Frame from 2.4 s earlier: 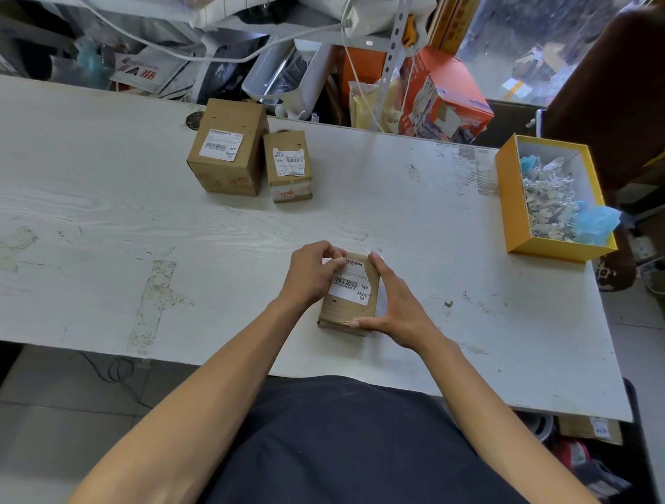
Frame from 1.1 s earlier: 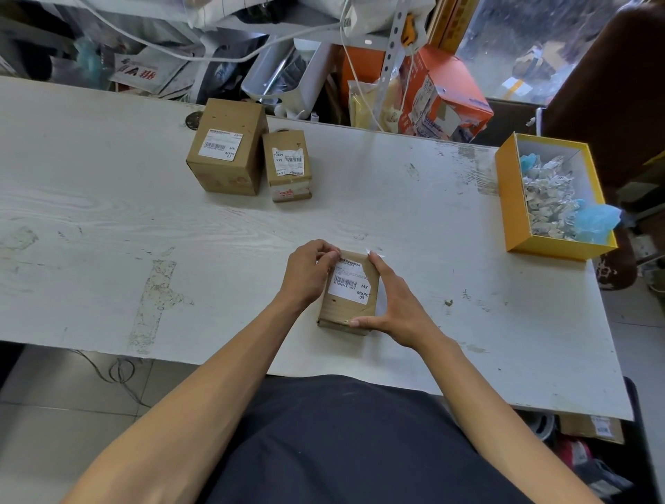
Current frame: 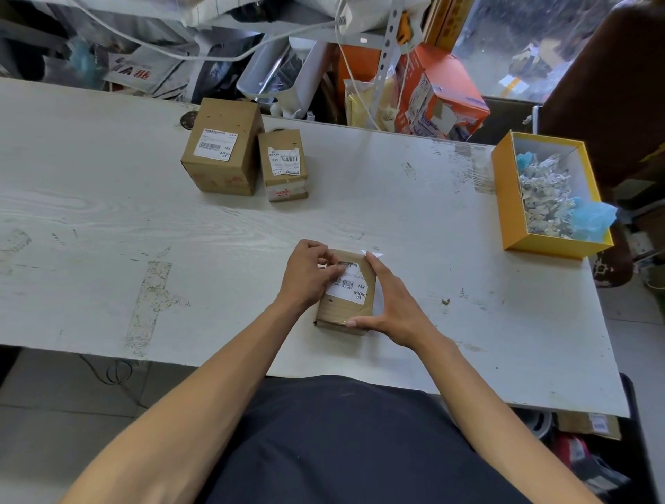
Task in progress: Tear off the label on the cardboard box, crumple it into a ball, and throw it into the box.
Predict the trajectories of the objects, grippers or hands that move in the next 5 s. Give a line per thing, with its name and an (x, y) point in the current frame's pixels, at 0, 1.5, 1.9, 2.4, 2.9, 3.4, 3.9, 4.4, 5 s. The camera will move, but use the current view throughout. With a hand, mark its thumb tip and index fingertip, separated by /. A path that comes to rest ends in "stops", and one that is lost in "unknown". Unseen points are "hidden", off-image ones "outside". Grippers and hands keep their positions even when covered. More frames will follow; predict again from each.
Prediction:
white barcode label: (348, 283) (348, 281) (348, 281) (346, 278) (311, 235) (332, 219) (340, 209) (329, 211) (353, 201)
left hand: (343, 268)/(338, 266) (339, 262)/(333, 266) (339, 262)/(333, 266) (339, 259)/(333, 265) (299, 225)/(297, 226) (334, 324)/(334, 232) (346, 289)/(340, 218) (347, 293)/(331, 221) (362, 269)/(354, 208)
right hand: (344, 323)/(367, 251) (344, 322)/(368, 251) (343, 322)/(367, 252) (344, 323)/(368, 252) (346, 319)/(370, 249) (334, 310)/(361, 235) (337, 279)/(355, 232) (339, 285)/(374, 230) (357, 258)/(382, 222)

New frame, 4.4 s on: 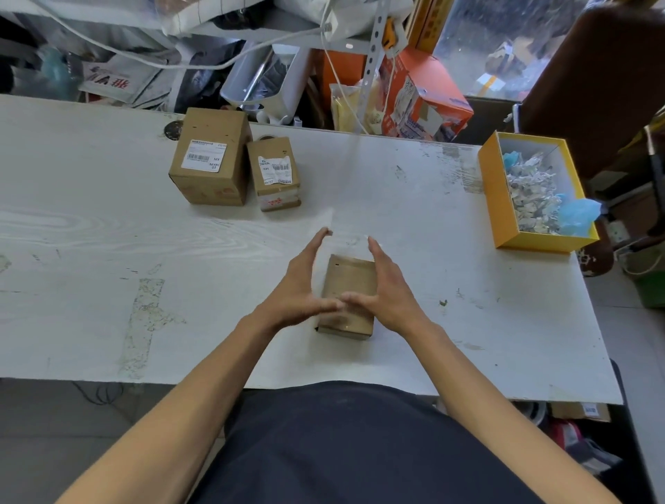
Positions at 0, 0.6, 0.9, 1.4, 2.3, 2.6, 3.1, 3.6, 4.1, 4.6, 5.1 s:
white barcode label: (326, 220) (349, 209) (345, 212) (364, 219) (342, 237) (334, 207) (337, 214) (321, 240) (322, 272) (340, 292) (357, 290)
left hand: (348, 303)/(329, 231) (362, 277)/(350, 216) (355, 262)/(345, 216) (374, 314)/(365, 227) (341, 336)/(334, 244) (353, 278)/(332, 212) (346, 261)/(333, 219) (317, 228)/(322, 226) (319, 260)/(324, 251) (343, 274)/(345, 268) (344, 297)/(352, 271)
right hand: (340, 294)/(371, 237) (355, 266)/(378, 228) (352, 267)/(379, 225) (355, 323)/(381, 240) (332, 343)/(358, 248) (342, 286)/(369, 225) (346, 270)/(361, 227) (348, 232)/(347, 232) (342, 261)/(343, 261) (357, 277)/(361, 277) (364, 280)/(367, 271)

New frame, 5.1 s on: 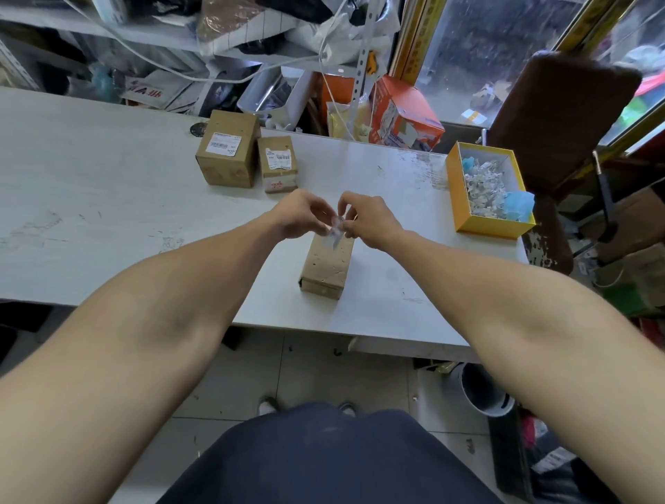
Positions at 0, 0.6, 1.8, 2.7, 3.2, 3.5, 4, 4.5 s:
white barcode label: (335, 232) (336, 227) (347, 234) (334, 233) (338, 235) (344, 236) (448, 226) (515, 201)
left hand: (325, 235)/(332, 219) (331, 229)/(331, 225) (339, 235)/(340, 232) (332, 238)/(327, 232) (332, 240)/(331, 236) (337, 236)/(335, 242) (442, 229)/(440, 228) (478, 180)/(474, 178)
right hand: (341, 224)/(342, 217) (344, 233)/(346, 233) (347, 242)/(348, 234) (336, 244)/(337, 231) (340, 229)/(343, 239) (353, 241)/(346, 244) (446, 224)/(451, 234) (524, 198)/(517, 205)

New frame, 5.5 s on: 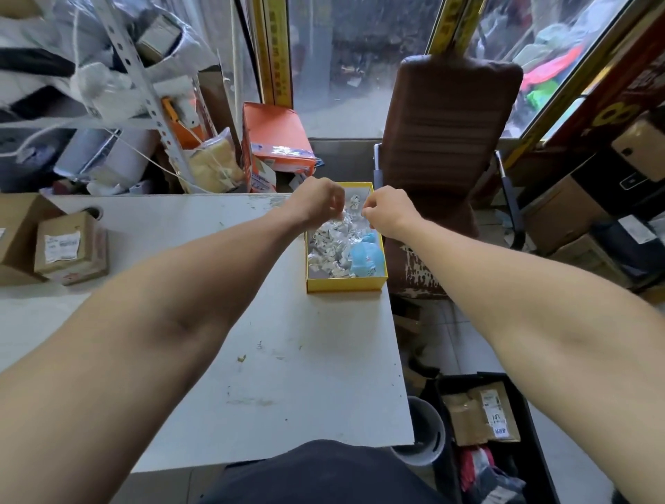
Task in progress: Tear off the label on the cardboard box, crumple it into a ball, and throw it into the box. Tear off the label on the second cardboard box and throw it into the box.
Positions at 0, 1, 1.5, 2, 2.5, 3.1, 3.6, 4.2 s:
small brown cardboard box: (128, 377) (128, 377) (121, 374) (126, 337) (160, 223) (162, 215) (158, 220) (158, 220)
small cardboard box with tape and red print: (71, 248) (71, 248) (71, 248) (71, 248) (71, 248) (71, 248) (71, 248) (101, 246)
wrinkled white barcode label: (62, 247) (62, 247) (62, 247) (62, 247) (62, 247) (62, 247) (56, 247) (92, 246)
left hand: (340, 217)/(340, 214) (169, 321)/(156, 256) (29, 458)/(28, 361) (61, 395)/(75, 337) (111, 246)/(125, 214) (121, 239)/(122, 199) outside (37, 273)/(55, 237)
right hand: (369, 209)/(367, 220) (231, 270)/(228, 258) (54, 429)/(104, 354) (73, 398)/(86, 342) (135, 246)/(146, 212) (125, 233)/(150, 200) (12, 258)/(30, 215) (61, 268)/(68, 237)

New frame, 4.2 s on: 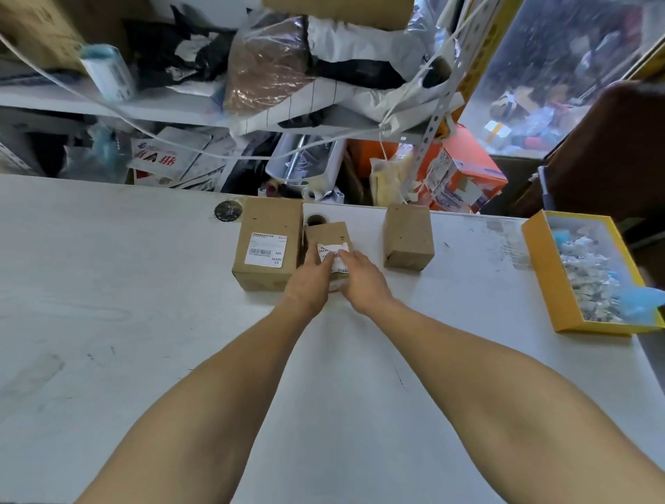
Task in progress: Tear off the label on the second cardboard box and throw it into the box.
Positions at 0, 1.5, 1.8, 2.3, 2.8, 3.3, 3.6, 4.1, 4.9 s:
small cardboard box with tape and red print: (330, 256) (368, 389) (369, 389) (371, 390) (373, 385) stops
wrinkled white barcode label: (332, 257) (372, 405) (374, 406) (377, 407) (379, 403) (380, 399) stops
left hand: (317, 286)/(329, 249) (365, 457)/(362, 408) (364, 460)/(363, 407) (364, 461)/(382, 408) (369, 454)/(369, 387) (370, 451)/(365, 373) stops
right hand: (342, 283)/(341, 250) (397, 420)/(393, 402) (394, 414)/(391, 404) (392, 407)/(394, 412) (391, 406)/(390, 408) (393, 402)/(394, 407) stops

